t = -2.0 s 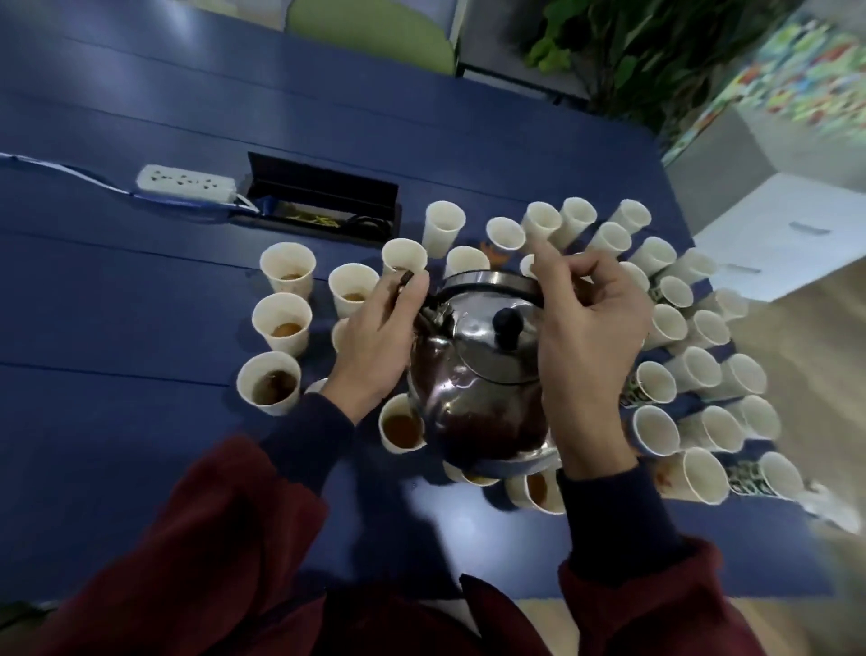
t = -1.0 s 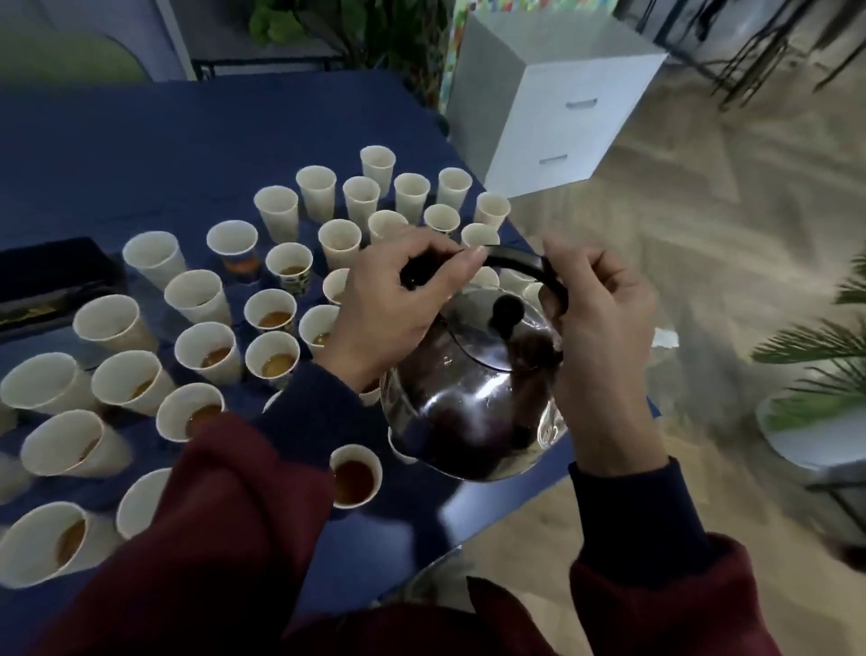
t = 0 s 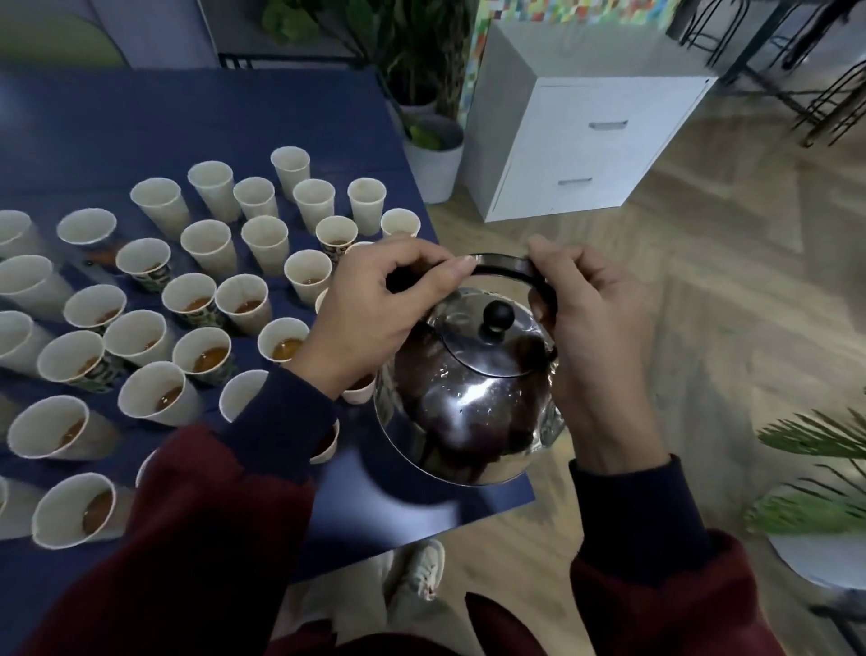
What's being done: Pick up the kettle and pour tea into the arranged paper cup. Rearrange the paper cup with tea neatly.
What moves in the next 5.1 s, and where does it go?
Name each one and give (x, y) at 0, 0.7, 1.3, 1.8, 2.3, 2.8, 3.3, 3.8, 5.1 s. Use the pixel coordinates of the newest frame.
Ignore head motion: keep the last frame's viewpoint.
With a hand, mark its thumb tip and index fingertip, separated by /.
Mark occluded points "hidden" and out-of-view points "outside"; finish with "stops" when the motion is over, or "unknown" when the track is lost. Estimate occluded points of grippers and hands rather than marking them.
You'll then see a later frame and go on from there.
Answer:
steel kettle with black handle: (470, 379) (596, 360) (579, 319) (532, 315) (533, 322) (537, 341) (535, 324) (534, 335) (508, 347)
left hand: (465, 259)/(464, 276) (615, 282)/(591, 290) (622, 260)/(592, 276) (566, 280)/(537, 294) (540, 299)/(528, 290) (509, 331)/(511, 286) (522, 299)/(521, 305) (553, 296)/(548, 293) (385, 218)/(376, 228)
right hand: (534, 241)/(533, 270) (636, 242)/(649, 256) (609, 301)/(611, 275) (550, 294)/(539, 287) (554, 293)/(550, 277) (568, 331)/(560, 310) (548, 316)/(545, 318) (562, 328)/(555, 315) (421, 234)/(422, 242)

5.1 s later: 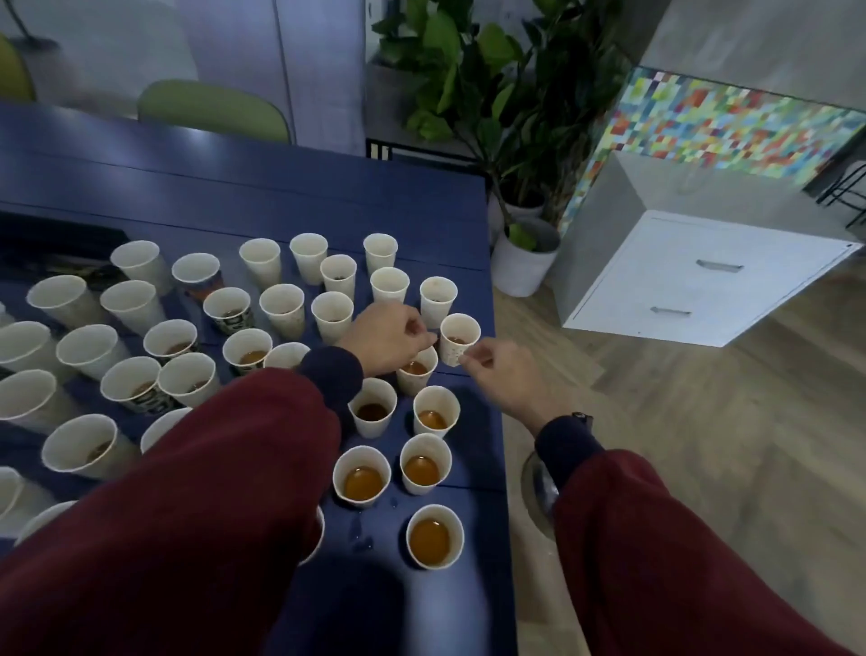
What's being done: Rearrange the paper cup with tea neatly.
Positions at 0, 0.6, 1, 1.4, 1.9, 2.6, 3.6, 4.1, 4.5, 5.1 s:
white paper cup with small dots: (459, 337) (455, 334) (455, 337) (478, 303) (454, 253) stops
white paper cup with tea: (437, 299) (437, 299) (437, 299) (437, 299) (441, 289) (442, 276) (450, 282) stops
white paper cup with tea: (390, 285) (390, 285) (390, 285) (390, 285) (390, 285) (390, 285) (394, 282) (421, 263) (463, 291) (453, 323)
left hand: (432, 335)/(421, 340) (430, 327)/(425, 312) (442, 335)/(447, 318) (442, 293)/(432, 260) (445, 303)/(435, 276) (448, 287)/(437, 269) (406, 290)/(390, 263) (430, 269)/(417, 247) (474, 294)/(461, 263) (425, 333)/(399, 305)
right hand: (465, 356)/(466, 362) (451, 348)/(470, 320) (439, 348)/(458, 308) (469, 306)/(483, 283) (446, 258)/(460, 236) (445, 304)/(463, 272) (433, 306)/(456, 281) (439, 301)/(462, 271) (440, 301)/(455, 285) (435, 329)/(454, 315)

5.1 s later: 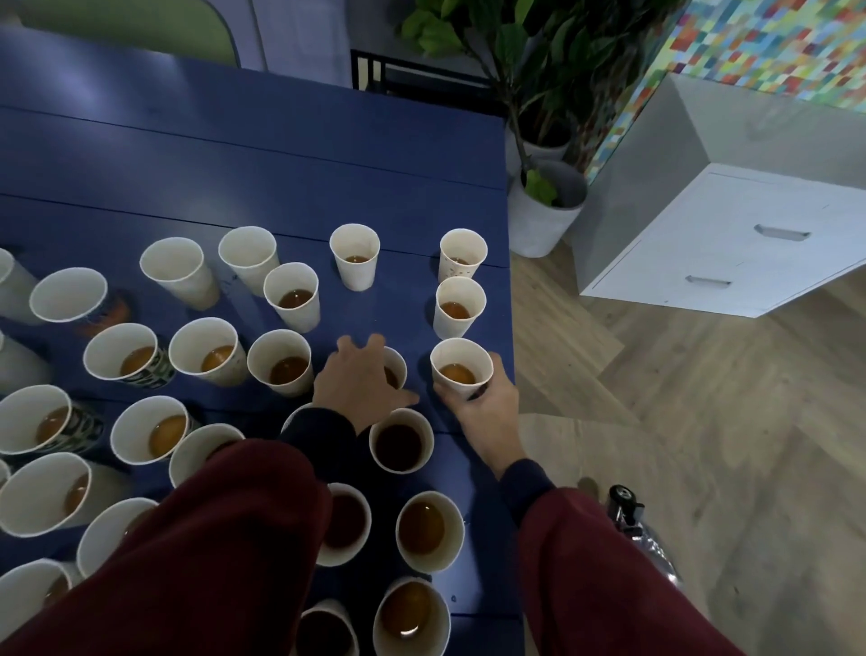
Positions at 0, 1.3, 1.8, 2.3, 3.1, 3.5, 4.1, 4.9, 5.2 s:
green patterned paper cup: (388, 369) (537, 500) (483, 454) (459, 438) (454, 441) stops
white paper cup with tea: (401, 441) hidden (413, 441) (411, 437) (490, 482) (537, 571) (487, 535) (457, 519) (457, 519)
white paper cup with tea: (429, 532) (429, 532) (429, 532) (429, 532) (429, 532) (429, 532) (431, 511) (360, 526) (347, 557)
left hand: (420, 395)/(382, 344) (560, 499)/(502, 389) (437, 482)/(427, 401) (425, 463)/(416, 403) (518, 552)/(497, 474) (483, 542)/(433, 480) (446, 550)/(417, 486) (371, 578)/(339, 488) (355, 614)/(330, 513)
right hand: (434, 384)/(462, 361) (479, 498)/(528, 448) (460, 470)/(483, 460) (432, 466)/(467, 419) (449, 574)/(499, 482) (493, 606)/(540, 589) (459, 572)/(489, 535) (454, 639)/(492, 582) outside/(424, 589)

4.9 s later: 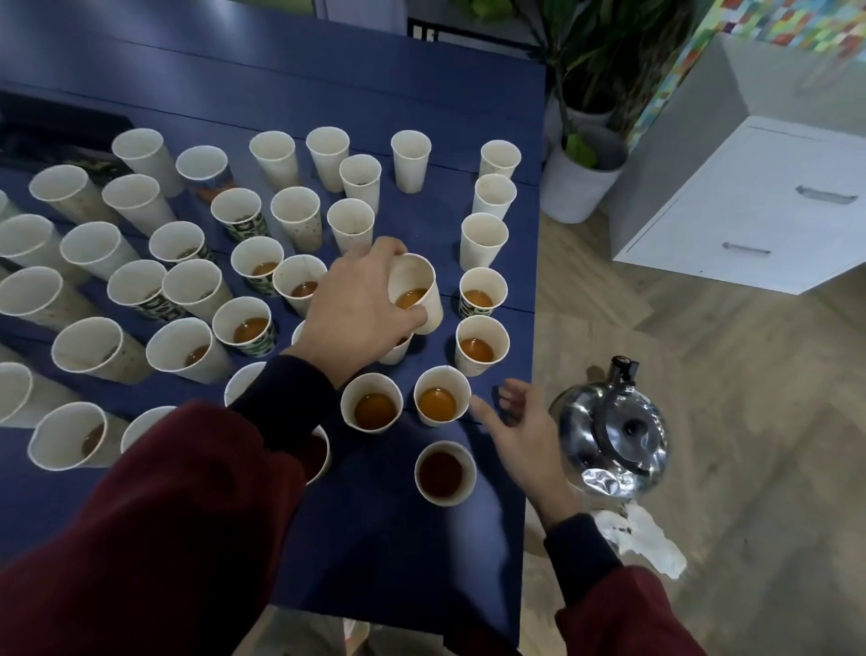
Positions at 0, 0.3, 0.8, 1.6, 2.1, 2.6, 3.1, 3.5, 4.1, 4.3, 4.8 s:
white paper cup with tea: (413, 292) (403, 309) (387, 337) (378, 349) (360, 299) (396, 186) (434, 212) (420, 215) stops
white paper cup with tea: (441, 396) (440, 395) (463, 406) (466, 416) stops
green patterned paper cup: (445, 473) (445, 473) (445, 473) (441, 464) (432, 454) (468, 236) (477, 159) (466, 120) (437, 160) (437, 158) (437, 142)
left hand: (420, 310)/(402, 253) (409, 327)/(395, 267) (387, 355)/(384, 293) (375, 367)/(374, 302) (357, 319)/(349, 260) (392, 188)/(379, 151) (433, 224)/(423, 192) (433, 150)/(416, 104) (393, 144)/(385, 121) (394, 144)/(386, 122) (418, 145)/(412, 136)
right hand: (473, 403)/(505, 383) (421, 422)/(453, 370) (444, 410)/(479, 399) (392, 469)/(458, 453) (399, 466)/(454, 437) (434, 250)/(479, 221) (459, 164)/(492, 138) (461, 142)/(468, 96) (439, 172)/(441, 141) (433, 170)/(441, 134) (399, 229)/(415, 180)

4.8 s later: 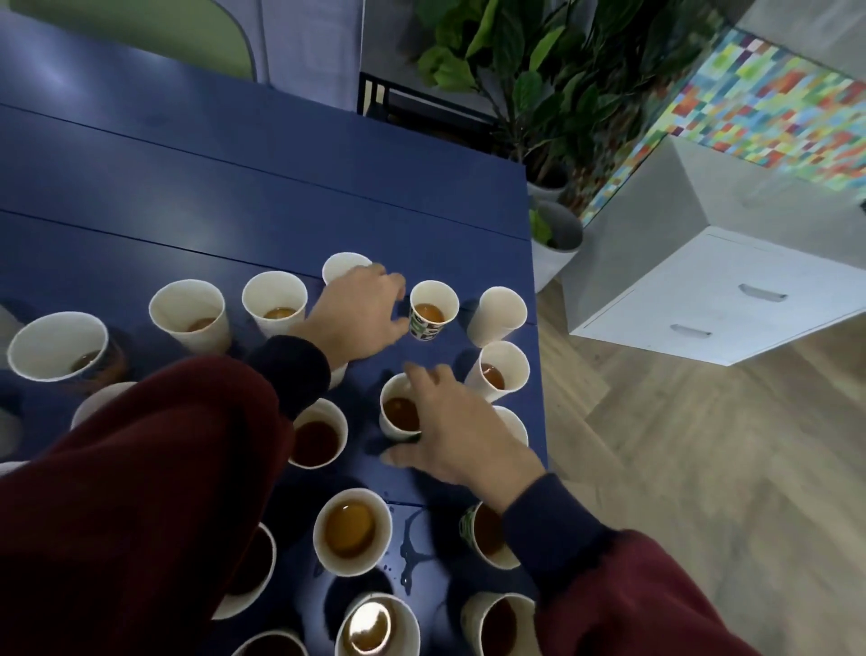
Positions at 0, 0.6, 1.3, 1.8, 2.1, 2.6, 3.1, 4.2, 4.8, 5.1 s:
white paper cup with tea: (401, 407) (407, 400) (422, 356) (427, 355) stops
white paper cup with tea: (345, 268) (345, 268) (363, 283) (370, 280) (389, 312) (425, 458) (410, 435) (423, 438) stops
white paper cup with tea: (315, 433) (315, 433) (315, 433) (315, 433) (315, 433) (315, 433) (331, 429) (389, 449) (449, 625) (432, 543)
left hand: (406, 315)/(396, 295) (435, 324)/(431, 285) (366, 313)/(368, 256) (368, 289)/(372, 250) (390, 320)/(400, 267) (446, 488)/(439, 386) (337, 445)/(323, 399) (406, 481)/(390, 404) (346, 588)/(343, 484) (379, 584)/(375, 471)
right hand: (385, 456)/(404, 368) (403, 421)/(409, 364) (409, 369)/(434, 326) (411, 356)/(449, 306) (381, 374)/(433, 306) (381, 485)/(451, 398) (386, 456)/(425, 415) (358, 533)/(421, 427) (412, 653)/(475, 591) (404, 570)/(448, 522)

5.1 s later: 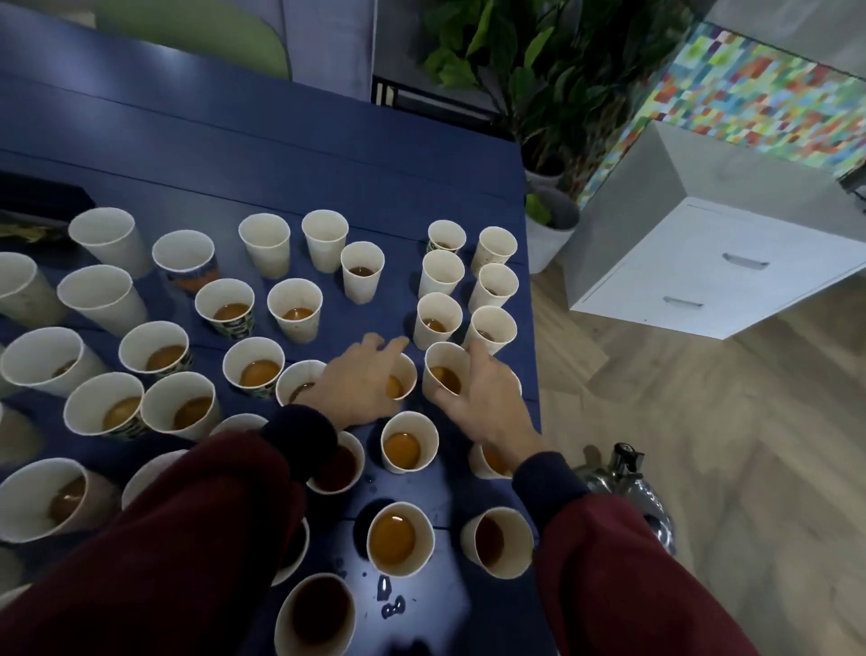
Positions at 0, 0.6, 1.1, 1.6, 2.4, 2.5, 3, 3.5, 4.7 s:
white paper cup with tea: (445, 371) (425, 373) stops
white paper cup with tea: (398, 377) (373, 340) (427, 382) (513, 448) (563, 501) (561, 498) (551, 496) (565, 557) (553, 525)
white paper cup with tea: (409, 442) (409, 442) (409, 442) (409, 442) (439, 443) (435, 443) (420, 448) stops
white paper cup with tea: (401, 538) (401, 538) (401, 538) (401, 538) (401, 538) (401, 538) (401, 538) (418, 529) (423, 555)
left hand: (409, 403)/(404, 336) (388, 357)/(368, 311) (453, 400)/(427, 342) (445, 437)/(422, 385) (444, 466)/(439, 407) (440, 468)/(437, 405) (435, 493)/(398, 437) (420, 565)/(409, 493) (438, 541)/(399, 480)
right hand: (427, 381)/(455, 356) (406, 388)/(435, 357) (403, 442)/(446, 351) (476, 466)/(534, 424) (518, 507)/(583, 478) (515, 507)/(581, 477) (505, 510)/(570, 473) (514, 564)/(590, 541) (511, 548)/(570, 503)

